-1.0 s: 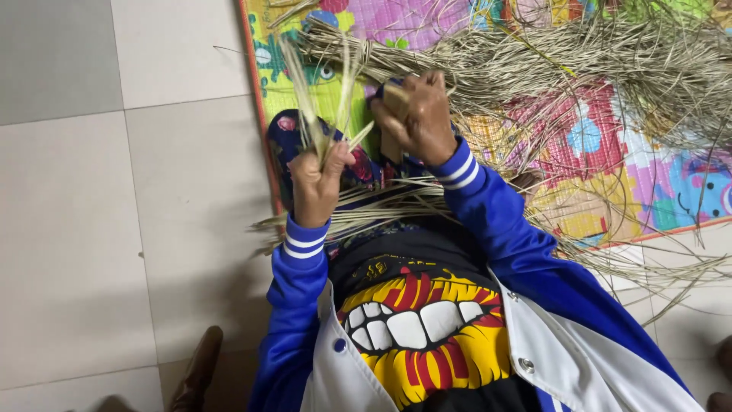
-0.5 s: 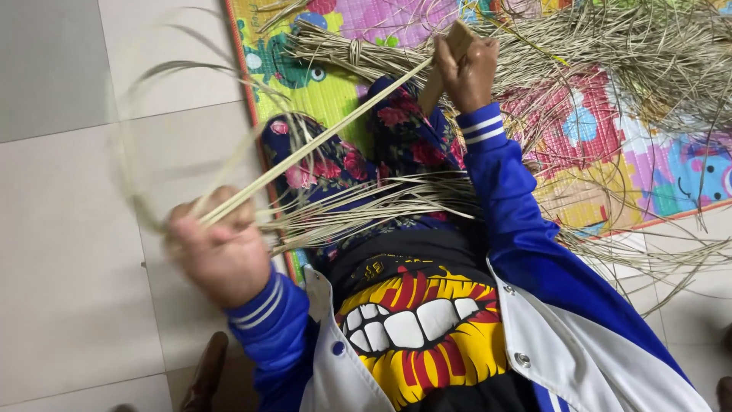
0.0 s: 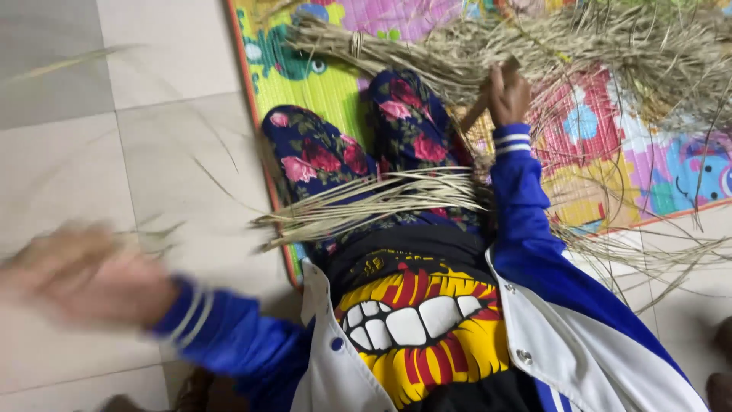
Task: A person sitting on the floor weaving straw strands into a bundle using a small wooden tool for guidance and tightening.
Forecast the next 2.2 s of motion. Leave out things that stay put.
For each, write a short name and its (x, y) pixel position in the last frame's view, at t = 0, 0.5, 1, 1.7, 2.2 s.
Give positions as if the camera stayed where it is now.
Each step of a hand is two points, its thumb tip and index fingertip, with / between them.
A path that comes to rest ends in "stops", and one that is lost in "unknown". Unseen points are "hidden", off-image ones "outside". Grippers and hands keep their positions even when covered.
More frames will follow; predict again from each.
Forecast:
flat wooden tool: (487, 96) (379, 147) (378, 119) (471, 77) (386, 152)
small bunch of straw strands: (86, 149) (314, 116) (302, 124) (167, 205) (256, 118)
left hand: (24, 276)/(61, 247) (338, 152)/(331, 163) (332, 151)/(336, 165) outside/(15, 307) (287, 132)/(315, 130)
right hand: (493, 63)/(488, 78) (361, 124)/(351, 132) (353, 95)/(352, 78) (466, 44)/(474, 71) (364, 98)/(341, 133)

